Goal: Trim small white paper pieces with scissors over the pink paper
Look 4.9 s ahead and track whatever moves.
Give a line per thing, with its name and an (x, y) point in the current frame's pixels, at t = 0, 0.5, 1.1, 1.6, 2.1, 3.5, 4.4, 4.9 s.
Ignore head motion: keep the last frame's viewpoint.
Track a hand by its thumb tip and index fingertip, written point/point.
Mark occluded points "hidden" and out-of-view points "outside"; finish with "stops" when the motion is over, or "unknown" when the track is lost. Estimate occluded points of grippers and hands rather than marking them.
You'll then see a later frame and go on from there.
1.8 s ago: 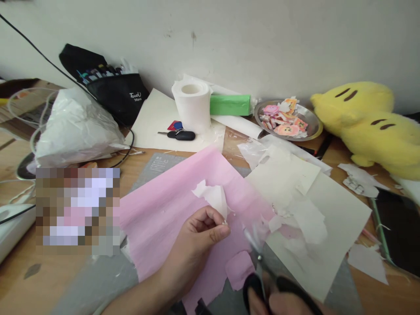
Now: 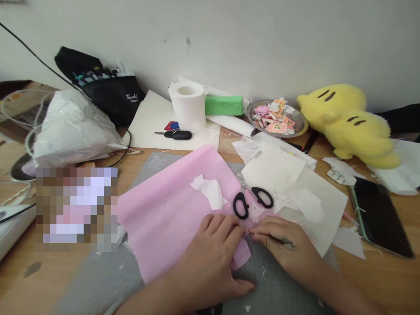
small white paper piece: hidden hidden hidden hidden hidden (255, 213) (252, 249) (253, 265)
small pink paper square: (241, 254) (244, 244) (245, 243) (245, 242) (245, 240) (243, 250) (242, 255) (242, 255)
left hand: (253, 296)/(250, 239) (243, 258)/(255, 237) (245, 257)/(252, 237) (242, 258)/(250, 234) (242, 257)/(252, 233) (244, 270)/(248, 250) (252, 255)/(249, 259) (252, 257)/(242, 260)
right hand: (253, 233)/(248, 239) (256, 232)/(247, 233) (255, 246)/(242, 230) (267, 253)/(257, 246) (268, 257)/(255, 241) (261, 221)/(258, 217) (253, 244)/(258, 256) (256, 248)/(260, 263)

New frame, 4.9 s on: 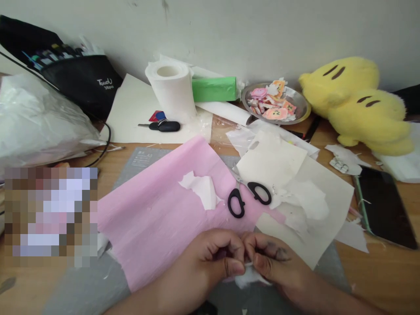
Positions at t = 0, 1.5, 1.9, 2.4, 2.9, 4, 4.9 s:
black-handled scissors: (246, 192) (246, 192) (246, 192) (249, 201) (248, 202) (289, 221) (260, 249)
small white paper piece: (249, 276) (243, 238) (237, 231) (228, 226) (225, 225) (222, 225) (213, 214)
left hand: (248, 268)/(236, 270) (243, 251)/(261, 248) (234, 238)/(241, 239) (232, 233)/(241, 229) (233, 233)/(238, 219) (233, 232)/(234, 219) (221, 219)/(223, 206)
right hand: (252, 259)/(257, 269) (259, 227)/(252, 212) (255, 224)/(255, 219) (270, 211)/(263, 204) (254, 220)/(266, 218) (296, 240)/(268, 234) (276, 257)/(258, 267)

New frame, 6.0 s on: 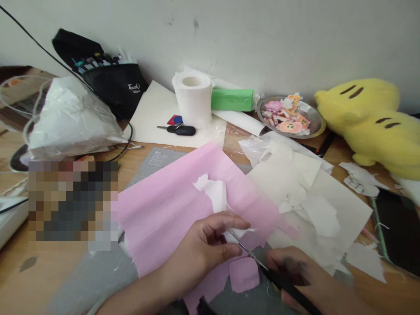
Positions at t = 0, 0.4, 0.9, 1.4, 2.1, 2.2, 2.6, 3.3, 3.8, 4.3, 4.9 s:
black-handled scissors: (266, 270) (271, 264) (272, 260) (275, 256) (274, 249) (272, 254) (261, 257) (259, 262) (263, 250) (260, 262) (259, 257)
small white paper piece: (235, 234) (232, 232) (231, 226) (236, 224) (230, 219) (230, 218) (229, 218) (231, 226) (228, 221) (233, 228) (230, 229)
left hand: (245, 251)/(249, 226) (244, 254)/(245, 221) (241, 237)/(230, 221) (245, 238)/(229, 226) (236, 227)/(235, 212) (234, 221)/(234, 212) (234, 223)/(234, 212) (241, 239)/(241, 220) (237, 233)/(236, 212) (242, 242)/(243, 220) (235, 243)/(240, 221)
right hand: (271, 294)/(285, 289) (270, 280)/(283, 284) (291, 277)/(282, 292) (301, 263)/(274, 306) (304, 262)/(248, 268) (307, 271)/(245, 274) (279, 276)/(242, 284) (266, 274)/(265, 288) (274, 255)/(268, 281) (270, 272)/(273, 294) (273, 262)/(270, 289)

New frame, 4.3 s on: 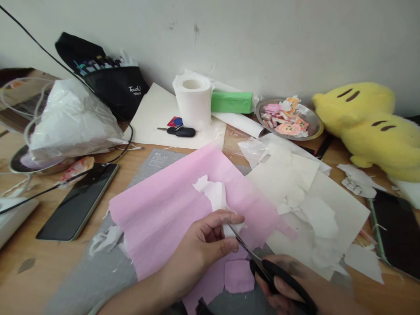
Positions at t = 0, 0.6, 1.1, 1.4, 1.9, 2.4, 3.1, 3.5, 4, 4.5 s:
black-handled scissors: (259, 263) (258, 258) (259, 259) (259, 259) (263, 263) (274, 248) (265, 265) (262, 259) (264, 254) (265, 250)
small white paper piece: (232, 229) (229, 230) (230, 230) (230, 230) (232, 232) (220, 208) (231, 231) (227, 223) (229, 220) (231, 216)
left hand: (241, 243)/(242, 221) (234, 244)/(239, 222) (235, 244)/(238, 223) (235, 244)/(239, 221) (237, 244)/(240, 222) (223, 215)/(222, 197) (239, 244)/(243, 224) (229, 234)/(231, 213) (231, 232)/(233, 213) (235, 231)/(231, 231)
right hand: (268, 272)/(272, 295) (271, 262)/(268, 290) (276, 266)/(276, 296) (274, 260)/(275, 291) (273, 271)/(276, 297) (293, 255)/(285, 281) (268, 279)/(279, 295) (265, 272)/(278, 289) (275, 267)/(283, 288) (268, 258)/(279, 284)

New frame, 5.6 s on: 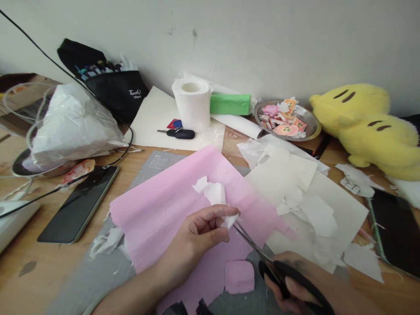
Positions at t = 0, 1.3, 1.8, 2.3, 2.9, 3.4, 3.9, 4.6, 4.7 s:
black-handled scissors: (266, 261) (268, 269) (261, 272) (269, 270) (269, 266) (262, 276) stops
small white paper piece: (229, 221) (230, 223) (217, 210) (230, 231) (228, 228) (219, 248) (197, 219) (226, 241) (226, 241)
left hand: (233, 229)/(236, 213) (231, 231)/(236, 212) (219, 217)/(221, 200) (231, 240)/(241, 222) (224, 224)/(234, 216) (234, 223)/(214, 249) (202, 199)/(205, 218) (233, 219)/(223, 251) (235, 220)/(223, 251)
right hand: (278, 275)/(283, 291) (277, 309)/(289, 307) (270, 306)/(285, 308) (270, 296)/(294, 306) (267, 289)/(290, 307) (261, 300)/(286, 304) (266, 297)/(295, 309) outside/(291, 314) outside/(288, 313)

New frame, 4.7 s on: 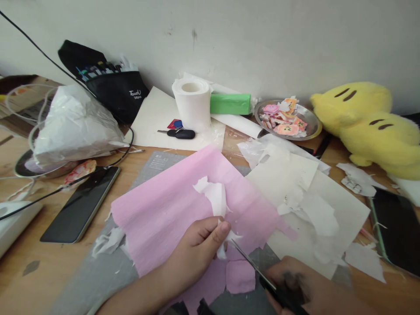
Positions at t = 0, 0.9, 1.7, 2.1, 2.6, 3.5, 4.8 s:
black-handled scissors: (262, 276) (262, 272) (259, 268) (260, 270) (259, 271) (257, 274) (257, 278)
small white paper piece: (226, 241) (218, 230) (218, 231) (211, 228) (226, 239) (209, 224) (206, 221)
left hand: (235, 220)/(223, 251) (220, 208)/(221, 234) (220, 210)/(214, 240) (209, 201)/(207, 228) (226, 217)/(221, 245) (207, 200)/(208, 224) (202, 197)/(206, 220)
right hand: outside/(288, 313) (265, 314)/(283, 313) (257, 296)/(278, 298) (262, 303)/(281, 306) unknown

